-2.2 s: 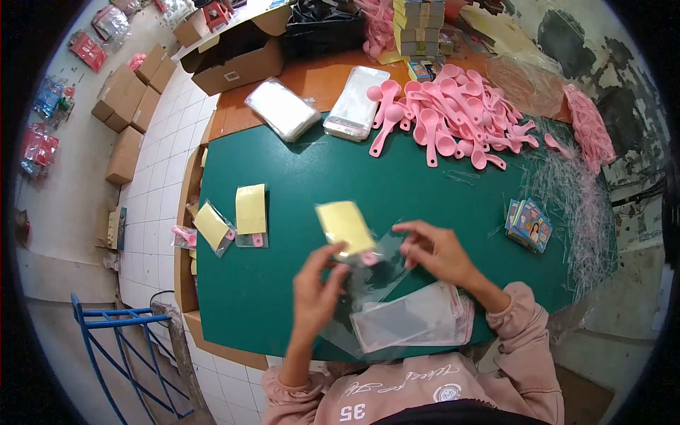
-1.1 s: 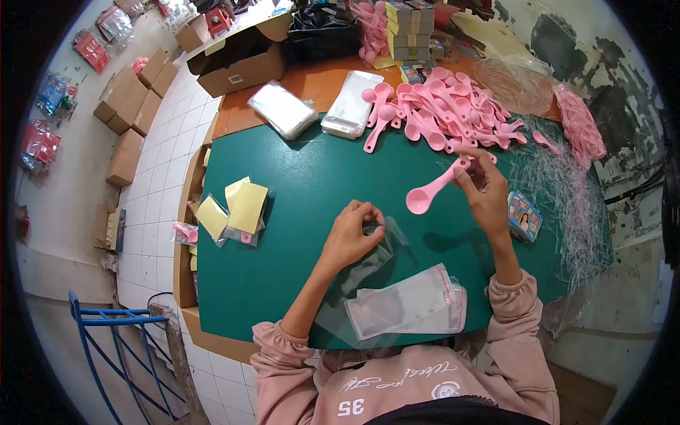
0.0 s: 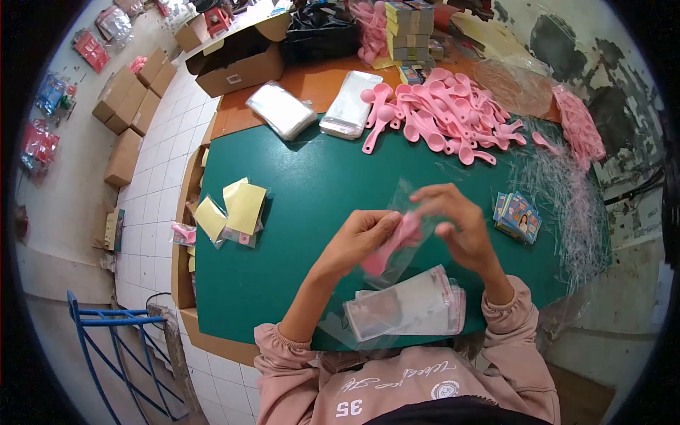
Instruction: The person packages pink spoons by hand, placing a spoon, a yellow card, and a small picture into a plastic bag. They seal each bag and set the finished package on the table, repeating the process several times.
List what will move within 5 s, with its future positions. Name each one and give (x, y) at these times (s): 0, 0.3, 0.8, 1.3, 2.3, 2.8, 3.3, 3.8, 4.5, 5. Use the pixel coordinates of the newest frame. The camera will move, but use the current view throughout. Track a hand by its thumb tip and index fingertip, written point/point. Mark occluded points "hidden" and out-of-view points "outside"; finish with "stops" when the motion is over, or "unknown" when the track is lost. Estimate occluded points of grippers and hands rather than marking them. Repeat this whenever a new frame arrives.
pink plastic spoon: (391, 244) (360, 255) (365, 263) (380, 267) (390, 257) (387, 212) (389, 230) (385, 236) (386, 233) (391, 231)
clear plastic bag: (393, 234) (377, 229) (386, 235) (401, 248) (399, 251) (400, 215) (376, 217) (375, 220) (376, 221) (378, 214)
picture card with yellow back: (521, 217) (516, 214) (531, 216) (454, 235) (399, 248) (387, 206) (375, 206) (374, 210) (375, 203) (376, 201)
left hand: (400, 216)/(413, 232) (364, 213)/(383, 221) (376, 223)/(390, 230) (403, 241)/(409, 247) (373, 274)/(384, 232) (358, 235)/(333, 199) (365, 257)/(360, 232) (367, 255)/(354, 226) (367, 255)/(375, 249) (370, 254)/(369, 237)
right hand: (433, 220)/(425, 210) (519, 207)/(522, 195) (550, 212)/(553, 206) (478, 213)/(478, 200) (430, 245)/(431, 233) (408, 221)/(416, 210) (386, 277)/(384, 264) (374, 273)/(379, 267) (478, 180)/(475, 156) (402, 243)/(401, 233)

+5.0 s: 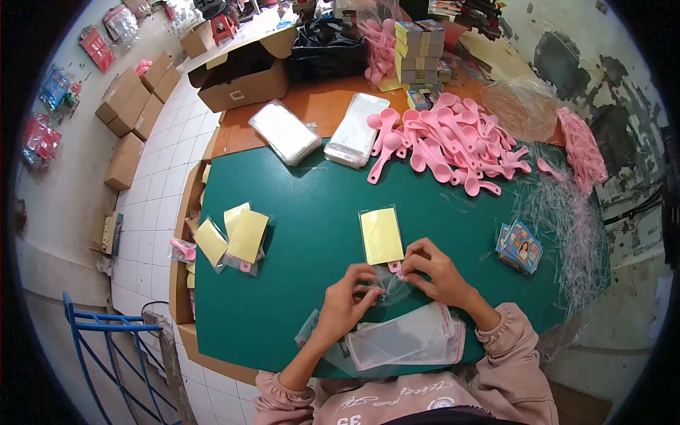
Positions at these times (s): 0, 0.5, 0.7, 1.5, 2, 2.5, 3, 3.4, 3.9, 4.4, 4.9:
pink plastic spoon: (394, 266) (393, 266) (396, 266) (395, 271) (394, 270) (283, 245) hidden hidden hidden hidden hidden
clear plastic bag: (382, 250) (384, 250) (387, 254) (379, 244) (377, 244) (275, 222) hidden hidden hidden hidden hidden
picture card with yellow back: (380, 236) (382, 235) (384, 237) (378, 240) (377, 241) (275, 217) hidden hidden hidden hidden hidden
pink plastic spoon: (384, 158) (384, 158) (384, 158) (384, 158) (384, 158) (385, 153) (403, 198) (441, 223) (431, 239) (429, 236) (424, 241)
clear plastic bag: hidden hidden hidden (327, 340) (327, 340) (327, 340) (327, 340) (329, 338) (332, 336) (367, 280) (372, 280)
left hand: (373, 288)/(372, 271) (369, 282)/(375, 270) (371, 284)/(370, 271) (370, 278)/(365, 276) (371, 277)/(364, 258) (276, 269)/(269, 242) (203, 235)/(192, 216) (346, 356)/(347, 323) (372, 365)/(380, 345) (377, 262)/(374, 253) (384, 261)/(386, 249)
right hand: (405, 279)/(405, 269) (408, 279)/(401, 271) (407, 278)/(405, 270) (401, 261)/(407, 256) (399, 262)/(398, 250) (377, 185)/(370, 176) (410, 223)/(403, 216) (445, 232)/(444, 221) (446, 244)/(442, 233) (452, 229)/(448, 219) (449, 230)/(445, 215)

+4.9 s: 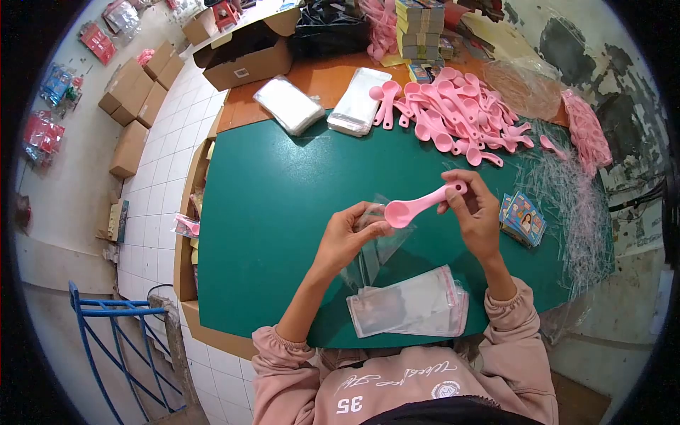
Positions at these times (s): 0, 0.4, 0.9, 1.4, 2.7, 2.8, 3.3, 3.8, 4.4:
pink plastic spoon: (425, 203) (414, 221) (363, 253) (364, 252) (401, 244) (396, 235) (403, 201) hidden hidden
clear plastic bag: (374, 244) (394, 239) (381, 225) (383, 229) (404, 231) (405, 224) (391, 190) (388, 182) (390, 201)
picture card with yellow back: (525, 218) (525, 218) (525, 218) (531, 212) (401, 222) (400, 217) (397, 169) (394, 167) (389, 189)
left hand: (386, 223)/(387, 212) (391, 227)/(401, 224) (372, 212)/(392, 213) (377, 218)/(392, 225) (376, 247)/(378, 208) (366, 244)/(370, 208) (369, 227)/(364, 207) (343, 220)/(341, 205) (373, 237)/(370, 210)
right hand: (449, 189)/(445, 176) (431, 205)/(431, 190) (509, 206)/(507, 186) (553, 207)/(557, 204) (423, 217)/(436, 210) (425, 210)/(435, 206) (410, 223)/(408, 194) (382, 229)/(380, 220) (385, 254)/(386, 243)

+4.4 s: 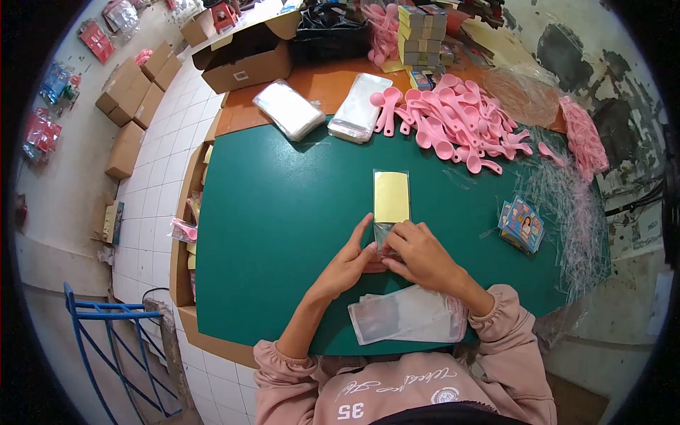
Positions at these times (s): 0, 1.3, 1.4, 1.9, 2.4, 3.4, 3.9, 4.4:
pink plastic spoon: hidden (414, 233) (417, 233) (418, 232) (366, 238) hidden hidden hidden
clear plastic bag: (391, 209) (403, 222) (402, 212) (400, 207) (357, 209) hidden hidden hidden
picture card with yellow back: (391, 197) (404, 197) (403, 199) (402, 196) (361, 199) hidden hidden hidden
pile of pink spoons: (463, 120) (463, 120) (463, 120) (463, 120) (463, 120) (466, 163) (469, 175) (469, 175)
left hand: (375, 245)/(372, 218) (385, 249)/(387, 230) (385, 248)/(385, 236) (390, 238)/(384, 231) (338, 237)/(343, 220) (256, 224)/(245, 208) (412, 294)/(411, 279) (408, 291)/(407, 289)
right hand: (387, 262)/(388, 251) (421, 244)/(423, 236) (425, 241)/(425, 236) (425, 228)/(428, 226) (419, 213)/(416, 195) (421, 220)/(417, 191) (443, 261)/(438, 243) (492, 245)/(494, 236)

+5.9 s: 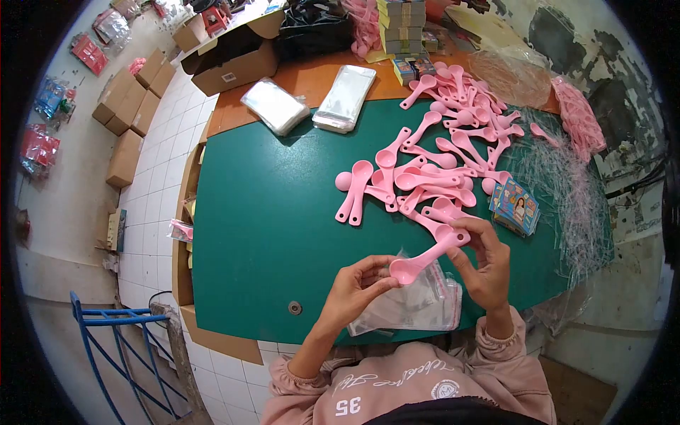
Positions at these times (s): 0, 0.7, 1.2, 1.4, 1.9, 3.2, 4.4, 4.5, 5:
pink plastic spoon: (428, 256) (437, 261) (434, 262) (439, 253) (418, 274) (375, 284) (398, 296) (396, 297) hidden
clear plastic bag: (391, 289) (398, 289) (396, 283) (398, 280) (402, 288) (391, 273) (407, 290) (406, 288) (384, 256)
picture card with yellow back: (517, 206) (517, 206) (517, 206) (517, 206) (517, 206) (494, 210) (404, 284) (404, 283) (384, 241)
left hand: (396, 280)/(396, 258) (404, 284)/(403, 252) (397, 275)/(397, 255) (395, 273)/(397, 261) (407, 281)/(413, 263) (383, 257)/(400, 254) (369, 308)/(376, 268) (368, 305)/(372, 267) (365, 299)/(354, 271)
right hand: (447, 250)/(455, 223) (456, 251)/(460, 226) (454, 254)/(463, 236) (461, 248)/(474, 227) (429, 266)/(434, 241) (517, 217)/(521, 204) (432, 285)/(436, 273) (431, 289)/(435, 279) (400, 316)/(395, 295)

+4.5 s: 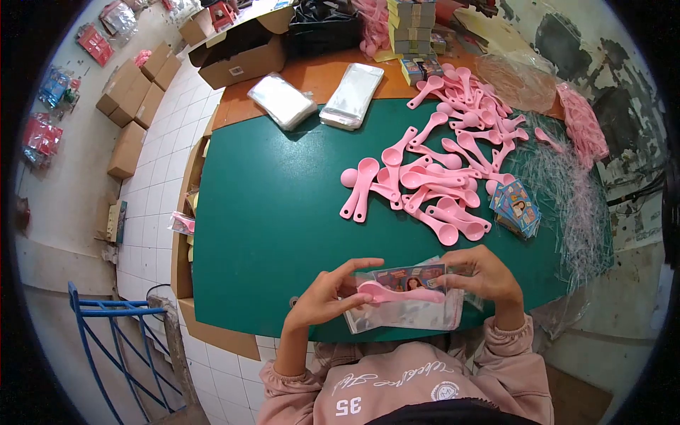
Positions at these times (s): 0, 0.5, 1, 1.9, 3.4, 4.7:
pink plastic spoon: (399, 294) hidden hidden (401, 292) (370, 307) hidden
clear plastic bag: (409, 286) (388, 253) (386, 262) (386, 274) (354, 276) hidden
picture card with yellow back: (407, 280) (388, 239) (385, 249) (387, 259) (354, 271) hidden
pink plastic spoon: (432, 223) (432, 223) (432, 223) (432, 223) (432, 223) (460, 274)
clear plastic bag: hidden hidden hidden (420, 291) (420, 291) (405, 276)
left hand: (371, 302)/(376, 264) (368, 295)/(357, 267) (367, 304)/(358, 274) (372, 309)/(387, 305) (342, 309)/(334, 278) (404, 275)/(397, 262)
right hand: (435, 287)/(439, 277) (403, 313)/(399, 292) (382, 322)/(384, 311) (463, 282)/(466, 251) (423, 277)/(424, 256) (475, 266)/(483, 251)

